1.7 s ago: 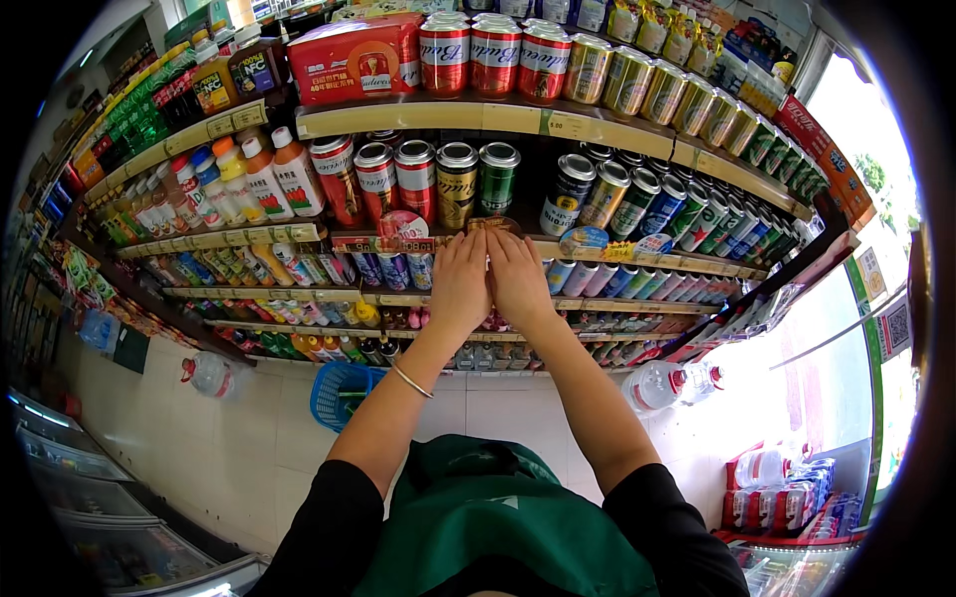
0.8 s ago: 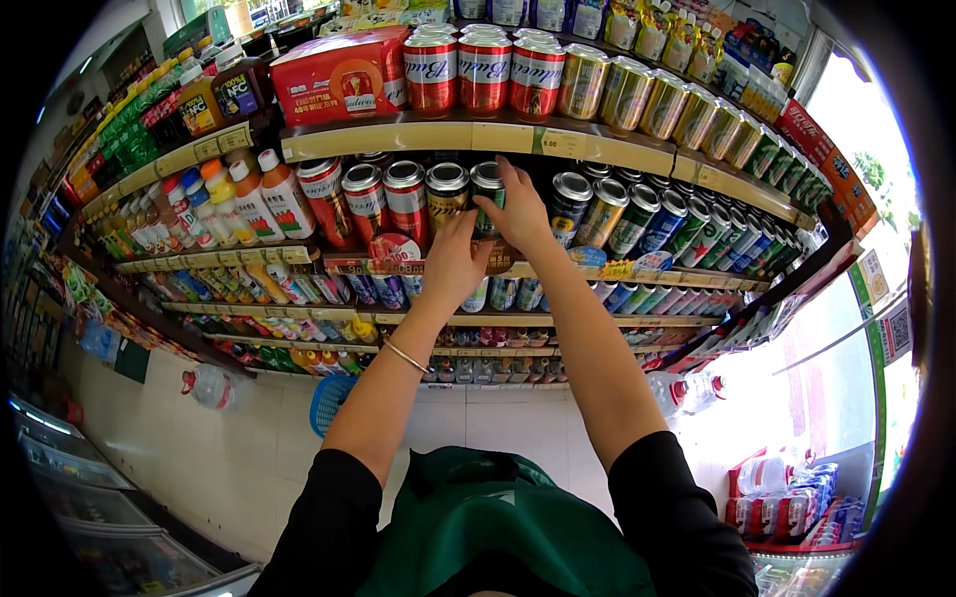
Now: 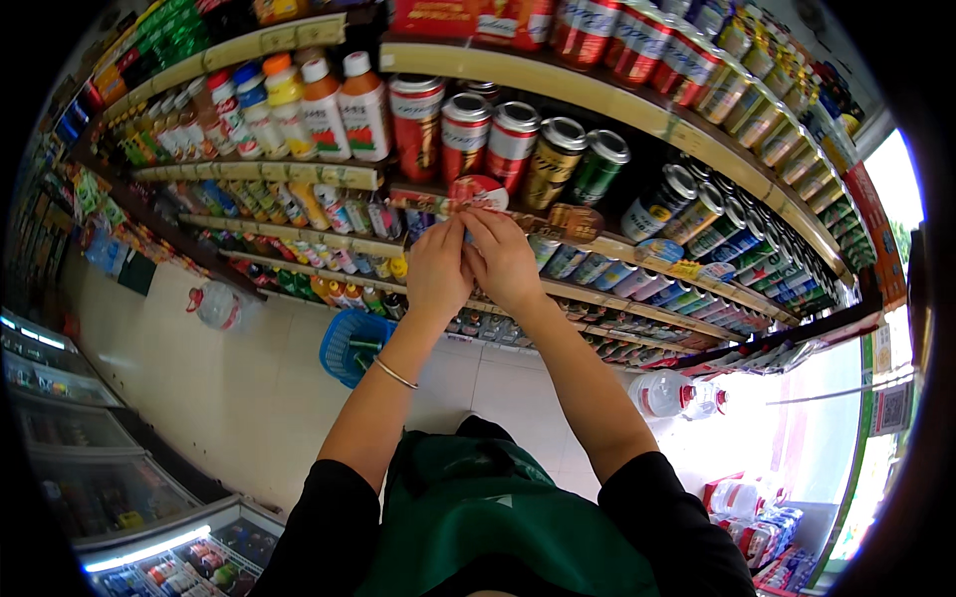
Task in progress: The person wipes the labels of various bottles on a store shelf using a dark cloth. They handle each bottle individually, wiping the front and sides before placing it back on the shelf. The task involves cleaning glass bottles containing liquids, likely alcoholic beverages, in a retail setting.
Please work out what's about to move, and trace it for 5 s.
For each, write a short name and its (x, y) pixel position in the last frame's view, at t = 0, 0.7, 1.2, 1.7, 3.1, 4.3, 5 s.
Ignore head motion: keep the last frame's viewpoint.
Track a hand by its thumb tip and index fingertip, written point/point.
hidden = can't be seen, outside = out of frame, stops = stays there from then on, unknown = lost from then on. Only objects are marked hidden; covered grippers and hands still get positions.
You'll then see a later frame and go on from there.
green beer can: (364, 346) (364, 346) (364, 346) (364, 346) (365, 347) (425, 261) (623, 222)
left hand: (464, 253)/(460, 218) (346, 340)/(339, 323) (393, 383)/(387, 374) (342, 350)/(327, 341) (366, 344)/(364, 345) (434, 289)/(410, 248) (604, 189)/(605, 158)
right hand: (471, 246)/(468, 215) (354, 335)/(349, 321) (396, 371)/(396, 368) (384, 358)/(378, 351) (373, 363)/(375, 350) (426, 300)/(456, 253) (595, 243)/(636, 217)

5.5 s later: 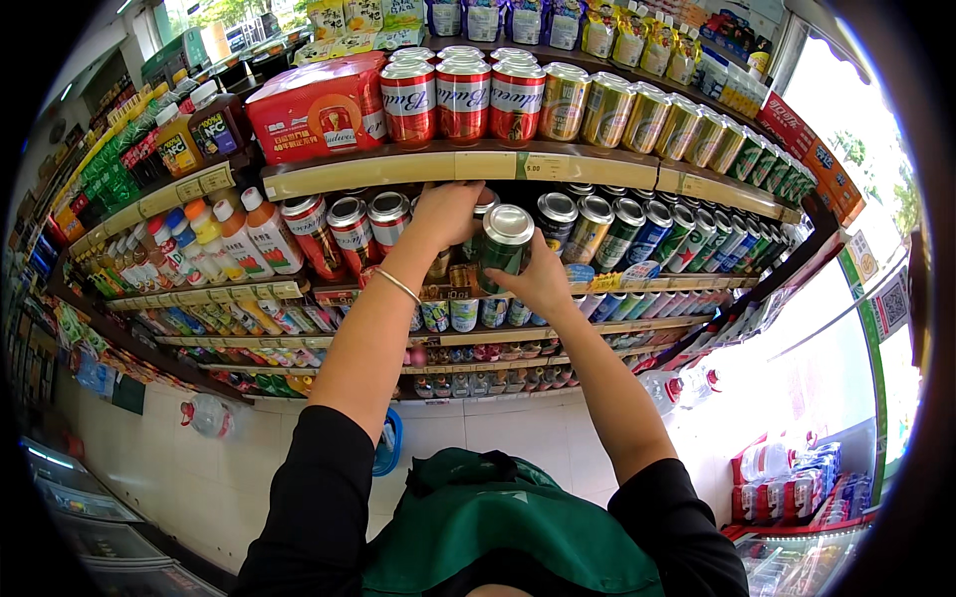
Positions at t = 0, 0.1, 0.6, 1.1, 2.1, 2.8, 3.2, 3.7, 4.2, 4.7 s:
green beer can: (482, 207) (483, 207) (484, 191) (482, 188) hidden hidden hidden hidden hidden hidden
green beer can: (503, 245) (503, 244) (491, 231) (476, 226) (479, 213) stops
green beer can: (352, 446) (352, 446) (352, 446) (352, 446) (352, 446) (352, 446) (357, 447) (362, 449) (359, 441) (334, 431)
left hand: (480, 224)/(484, 189) (481, 218)/(484, 189) (479, 192)/(472, 169) (460, 191)/(456, 183) (474, 249)/(462, 246) (338, 379)/(338, 367) (320, 436)/(318, 433) (350, 448)/(356, 450) (355, 440)/(353, 437) (341, 440)/(325, 427)
right hand: (489, 273)/(520, 235) (489, 273)/(518, 233) (478, 259)/(501, 215) (464, 259)/(495, 218) (474, 248)/(495, 214) (345, 381)/(338, 356) (336, 423)/(332, 408) (366, 451)/(368, 438) (359, 452)/(367, 438) (328, 436)/(326, 417)

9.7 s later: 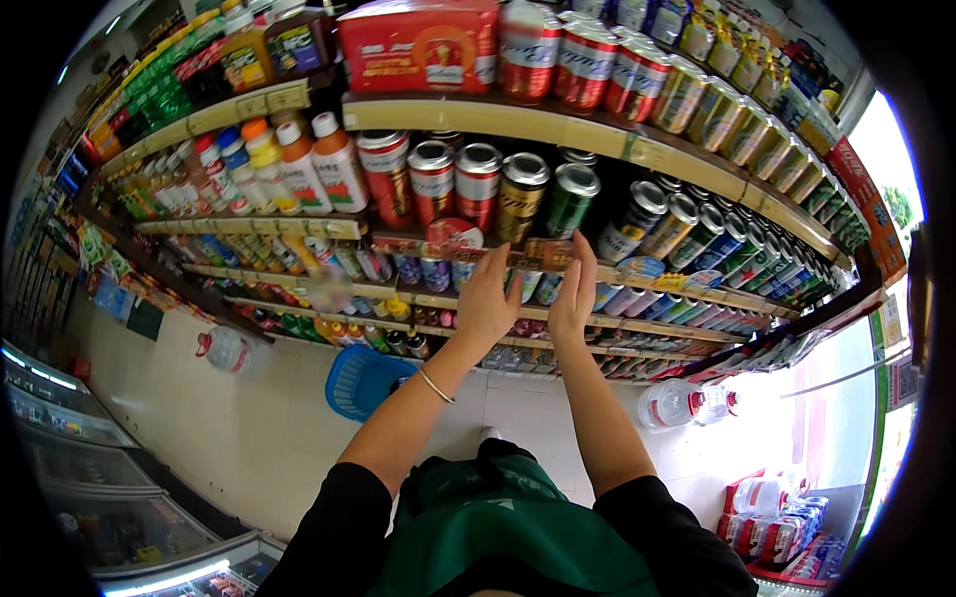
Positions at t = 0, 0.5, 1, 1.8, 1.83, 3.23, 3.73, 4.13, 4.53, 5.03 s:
blue and silver beer can: (404, 394) (404, 394) (404, 394) (408, 394) (406, 394) (352, 320) (525, 276) (605, 246) (619, 223) (611, 213)
left hand: (516, 276)/(505, 245) (357, 363)/(349, 350) (386, 404)/(381, 401) (394, 389)/(397, 390) (393, 388)/(396, 389) (361, 339)/(353, 312) (540, 298)/(526, 249) (620, 270)/(603, 219) (588, 222)/(578, 186) (575, 200)/(579, 180)
right hand: (570, 259)/(572, 235) (381, 348)/(382, 333) (401, 395)/(410, 386) (403, 398)/(415, 386) (402, 399)/(412, 386) (357, 350)/(368, 310) (545, 301)/(553, 234) (600, 261)/(619, 202) (620, 235)/(631, 177) (613, 218)/(622, 167)

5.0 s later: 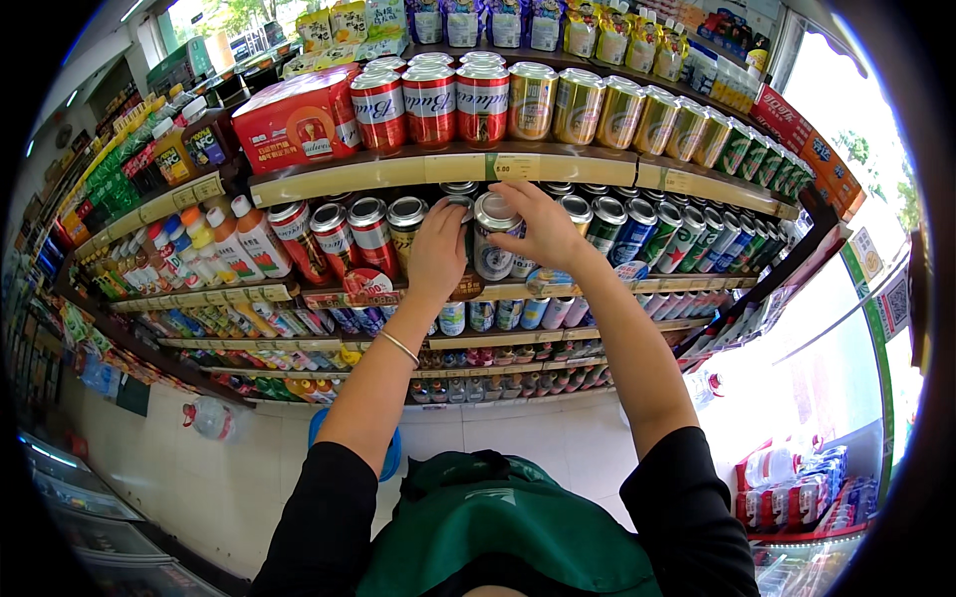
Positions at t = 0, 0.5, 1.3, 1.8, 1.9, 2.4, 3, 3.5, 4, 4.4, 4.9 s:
right hand: (495, 238)/(496, 188) (493, 238)/(493, 187) (491, 240)/(491, 195) (521, 231)/(514, 179) (526, 225)/(517, 184) (523, 222)/(521, 191) (523, 222)/(524, 190) (523, 227)/(520, 190) (520, 227)/(520, 187) (498, 269)/(495, 229) (357, 361)/(343, 331)

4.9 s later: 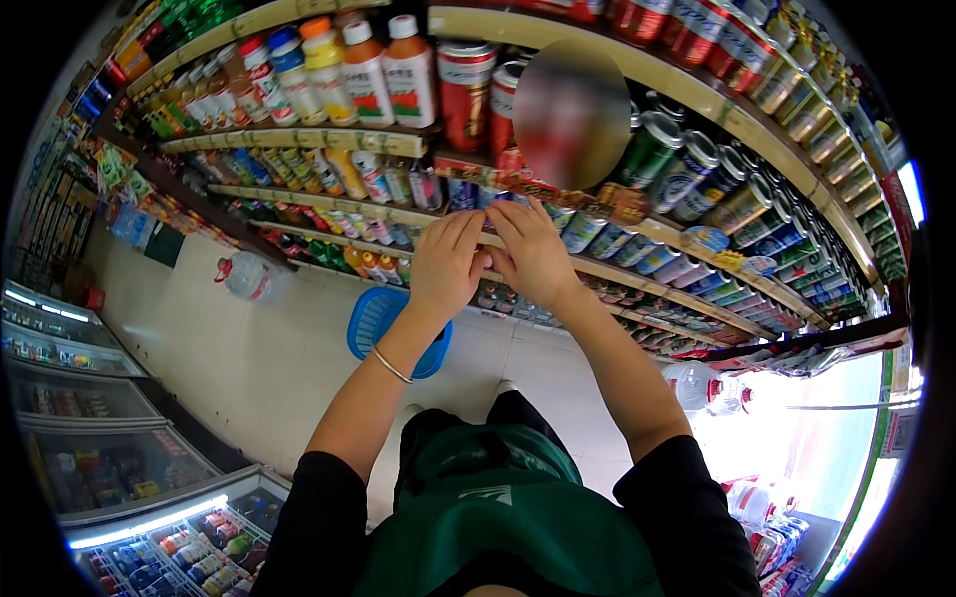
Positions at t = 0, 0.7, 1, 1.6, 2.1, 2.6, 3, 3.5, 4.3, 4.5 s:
dark brown cloth: hidden (405, 321) (405, 321) (425, 323) (427, 328) (423, 322) (454, 316) (462, 327) (479, 334) (471, 329)
left hand: (482, 252)/(481, 215) (409, 334)/(401, 314) (421, 340)/(415, 324) (431, 336)/(424, 321) (428, 333)/(420, 321) (420, 293)/(424, 296) (458, 294)/(462, 294) (472, 310)/(478, 305) (455, 320)/(456, 320) (438, 321)/(437, 322)
right hand: (495, 251)/(492, 211) (412, 330)/(405, 310) (423, 336)/(417, 320) (429, 337)/(425, 321) (427, 329)/(430, 324) (425, 310)/(423, 300) (461, 297)/(465, 287) (482, 305)/(487, 293) (495, 311)/(488, 310) (487, 307)/(481, 304)

